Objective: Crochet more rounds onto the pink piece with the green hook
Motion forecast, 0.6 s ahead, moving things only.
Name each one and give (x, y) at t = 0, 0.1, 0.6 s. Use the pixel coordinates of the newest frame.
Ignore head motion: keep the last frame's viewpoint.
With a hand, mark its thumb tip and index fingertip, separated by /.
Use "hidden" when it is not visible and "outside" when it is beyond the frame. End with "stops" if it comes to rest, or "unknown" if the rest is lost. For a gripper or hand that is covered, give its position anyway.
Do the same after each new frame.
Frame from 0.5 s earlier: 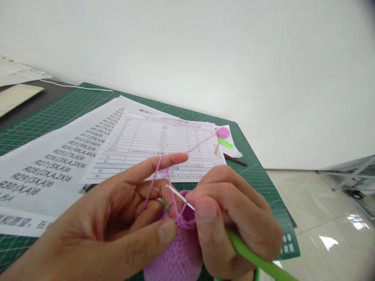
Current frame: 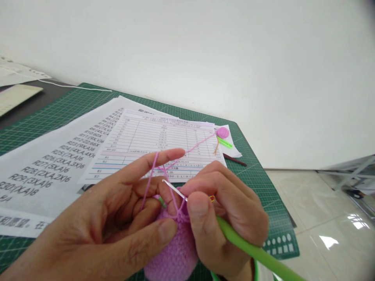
pink bowl-shaped crochet piece: (173, 250) (170, 248) (142, 262)
left hand: (172, 223)/(164, 154) (167, 214)/(162, 155) (161, 176)/(168, 142)
right hand: (184, 192)/(183, 210) (179, 192)/(186, 219) unknown

